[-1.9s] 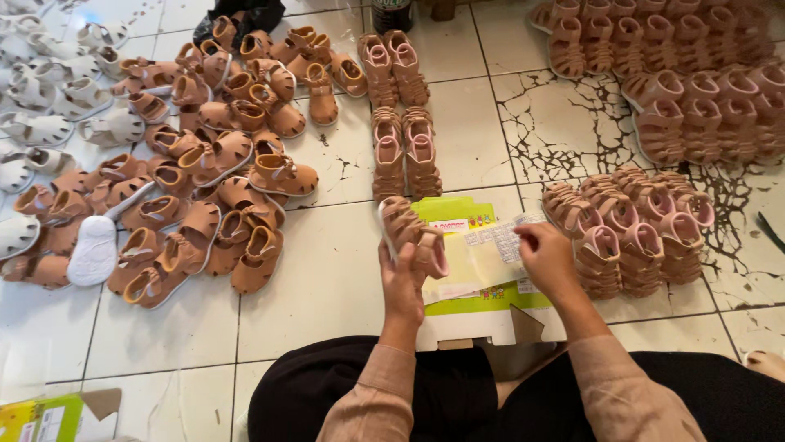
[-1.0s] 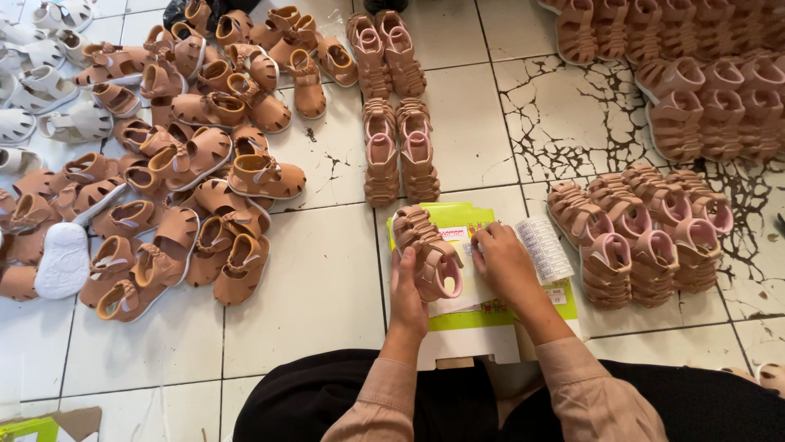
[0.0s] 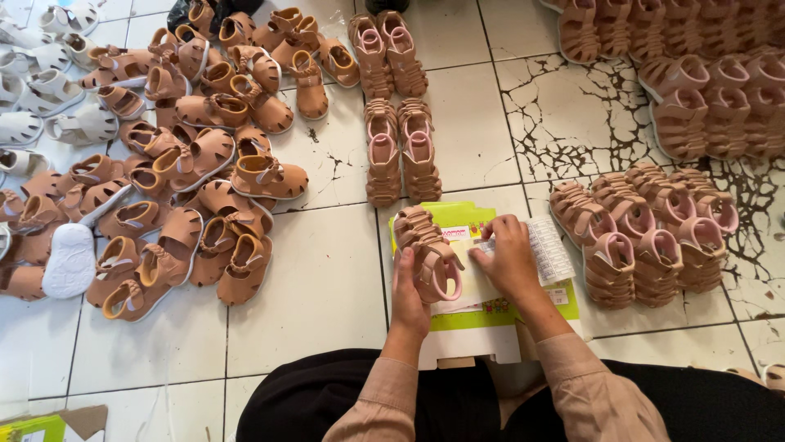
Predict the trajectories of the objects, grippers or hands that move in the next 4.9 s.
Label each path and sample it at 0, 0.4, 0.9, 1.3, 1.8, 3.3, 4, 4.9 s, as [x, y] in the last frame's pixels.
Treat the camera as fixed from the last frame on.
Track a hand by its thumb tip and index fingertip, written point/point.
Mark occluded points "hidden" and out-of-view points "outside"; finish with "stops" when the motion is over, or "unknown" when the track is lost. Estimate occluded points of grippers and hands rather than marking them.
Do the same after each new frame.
tan woven sandal with pink lining: [428, 253] [431, 256] [431, 257] [430, 257] [426, 257] [697, 175] [738, 235] [576, 120]
sheet of small stickers: [532, 255] [527, 260] [527, 260] [527, 260] [527, 260] [570, 263] [570, 236] [510, 218]
left hand: [405, 250]/[420, 234] [399, 250]/[435, 234] [400, 249]/[432, 228] [399, 250]/[433, 231] [397, 253]/[436, 239] [479, 265]/[481, 248] [511, 251]/[509, 232] [492, 242]/[482, 218]
right hand: [473, 252]/[487, 237] [476, 266]/[470, 254] [473, 273]/[446, 251] [475, 272]/[442, 253] [466, 282]/[437, 264] [751, 169]/[757, 171] [781, 231]/outside [592, 112]/[603, 110]

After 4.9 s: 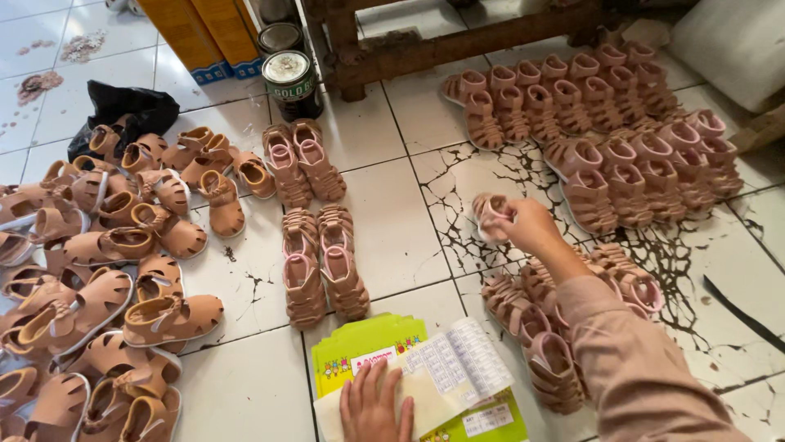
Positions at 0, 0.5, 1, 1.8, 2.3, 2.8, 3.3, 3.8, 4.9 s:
tan woven sandal with pink lining: [493, 217] [494, 200] [502, 208] stops
sheet of small stickers: [417, 383] [423, 377] [429, 375] [414, 438] outside outside outside outside outside
tan woven sandal with pink lining: [570, 155] [570, 155] [571, 155] [471, 266] [323, 436] [348, 401] [322, 399] [326, 404] [433, 352]
tan woven sandal with pink lining: [590, 201] [590, 201] [593, 193] [535, 338] outside outside stops
left hand: [409, 401]/[395, 371] [409, 396]/[396, 369] [416, 385]/[400, 359] outside/[378, 415] outside outside outside outside [400, 418]/[415, 388]
right hand: [497, 227]/[508, 223] [508, 219]/[512, 211] [573, 189]/[581, 160] [551, 379]/[533, 342] outside outside outside/[450, 432] outside outside/[460, 428]

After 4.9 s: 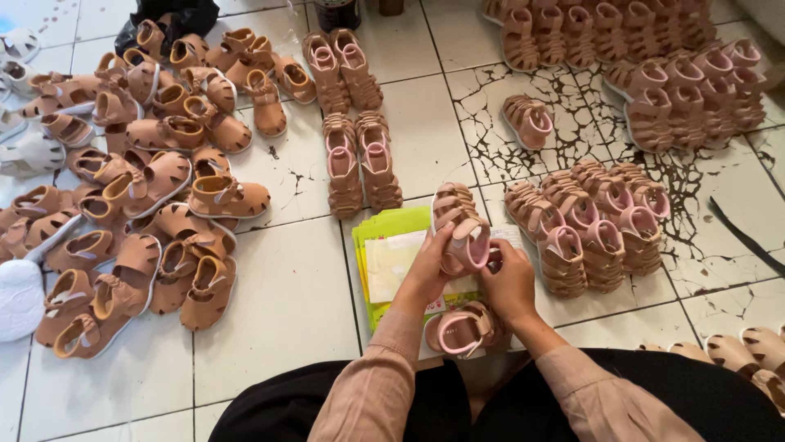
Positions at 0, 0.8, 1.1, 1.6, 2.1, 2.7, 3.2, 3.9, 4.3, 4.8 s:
sheet of small stickers: [423, 260] [422, 253] [425, 255] [431, 257] [433, 260] [490, 341] stops
tan woven sandal with pink lining: [459, 226] [450, 222] [447, 221] [442, 220] [442, 224] [445, 241] [445, 250] stops
left hand: [445, 227]/[455, 216] [436, 217]/[453, 213] [432, 217]/[451, 215] [426, 215]/[450, 216] [427, 220]/[447, 218] [412, 247]/[456, 236] [415, 262]/[459, 247] [415, 261]/[457, 244] stops
right hand: [479, 264]/[488, 244] [478, 259]/[490, 238] [474, 263]/[477, 256] [473, 268]/[481, 261] [472, 267]/[479, 262] [492, 267]/[482, 260] [484, 284]/[463, 260] [488, 281]/[463, 258] [491, 280]/[462, 261] [480, 282]/[451, 267]

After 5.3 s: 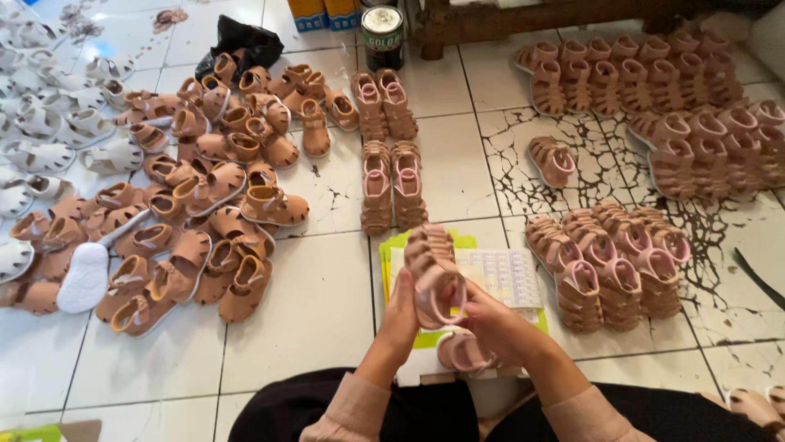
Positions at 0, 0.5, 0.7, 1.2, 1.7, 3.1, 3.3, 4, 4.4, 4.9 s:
sheet of small stickers: [481, 277] [481, 277] [481, 277] [481, 277] [481, 277] [481, 277] [481, 277] [457, 270] [478, 263] [478, 263]
tan woven sandal with pink lining: [434, 274] [442, 161] [432, 157] [435, 164] stops
tan woven sandal with pink lining: [659, 128] [659, 128] [659, 128] [659, 128] [658, 125] [412, 274] [407, 275] [407, 270] [410, 276] [418, 278]
tan woven sandal with pink lining: [672, 168] [672, 168] [672, 168] [663, 157] [667, 162] [547, 320] [542, 328] [542, 321] stops
left hand: [407, 273]/[435, 264] [351, 215]/[355, 205] [357, 214]/[359, 205] [388, 222]/[387, 212] [400, 219]/[404, 211] [421, 316]/[372, 269] [415, 312]/[373, 272] [385, 269]/[406, 256] [374, 266]/[416, 257] [384, 269]/[422, 260]
right hand: [453, 305]/[440, 278] [416, 150]/[440, 135] [410, 144]/[432, 127] [625, 148]/[645, 127] [664, 121]/[684, 117] [551, 335]/[555, 312] [542, 337]/[548, 315] [468, 271]/[469, 260] [462, 271]/[457, 264] [447, 290]/[431, 279]

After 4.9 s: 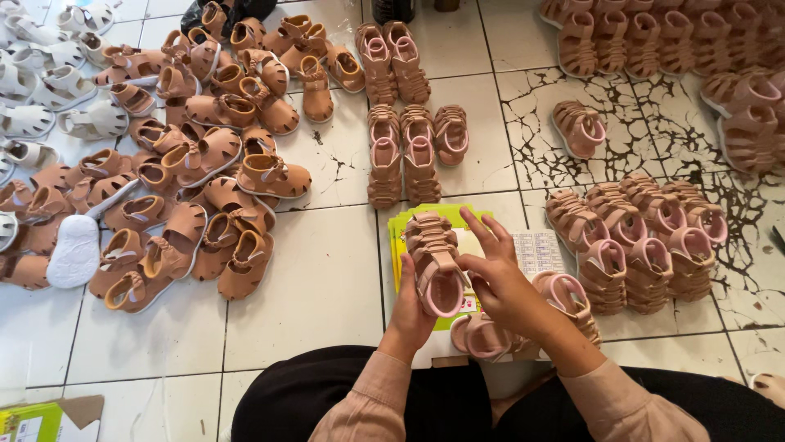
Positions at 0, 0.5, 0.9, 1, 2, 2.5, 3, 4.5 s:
sheet of small stickers: [515, 255] [515, 255] [515, 255] [515, 255] [515, 255] [515, 255] [515, 255] [495, 257]
tan woven sandal with pink lining: [434, 262] [432, 261] [422, 260] [420, 258] [597, 145] [583, 133] [584, 149] [584, 149]
tan woven sandal with pink lining: [569, 306] [569, 306] [569, 306] [569, 306] [569, 306] [569, 306] [569, 306] [436, 242]
left hand: [400, 255]/[442, 244] [399, 254]/[438, 239] [390, 254]/[430, 248] [391, 252]/[434, 249] [411, 207]/[428, 208] [422, 211]/[434, 210] [422, 214]/[435, 211] [464, 267]/[423, 216]
right hand: [472, 279]/[454, 267] [471, 276]/[452, 264] [472, 279]/[442, 266] [469, 279]/[438, 264] [580, 131]/[597, 124] [569, 110]/[586, 101] [572, 184]/[568, 179] [508, 244]/[510, 232]

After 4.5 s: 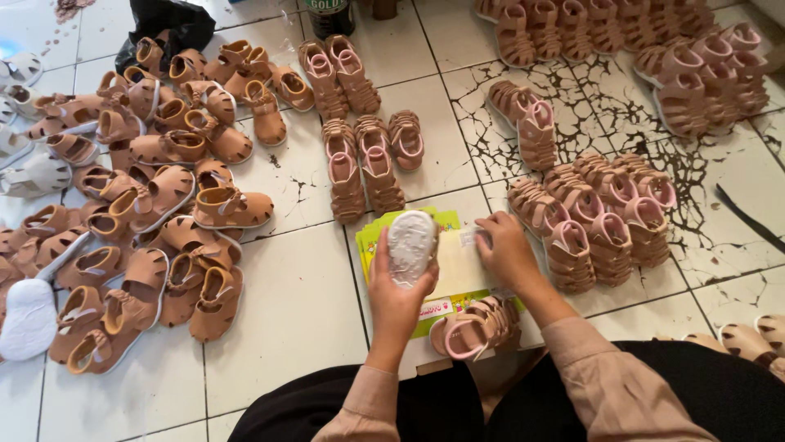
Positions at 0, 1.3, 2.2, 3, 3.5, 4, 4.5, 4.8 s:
sheet of small stickers: [459, 258] [464, 268] [462, 268] [491, 240] stops
tan woven sandal with pink lining: [475, 328] [475, 328] [475, 328] [475, 328] [475, 328] [475, 328] [475, 328] [491, 321]
tan woven sandal with pink lining: [410, 248] [414, 251] [413, 256] [415, 260] [413, 263] [404, 261] [459, 225] [579, 88]
left hand: [434, 272]/[387, 227] [413, 257]/[397, 232] [392, 254]/[409, 237] [379, 252]/[412, 230] [377, 251]/[415, 231] [374, 253]/[414, 241] [449, 272]/[452, 255] [469, 314]/[478, 295]
right hand: [477, 240]/[477, 228] [468, 246]/[473, 242] [461, 257]/[469, 239] [451, 274]/[425, 250] [447, 270]/[426, 259] [436, 280]/[408, 267] [487, 202]/[484, 189] [565, 69]/[583, 52]

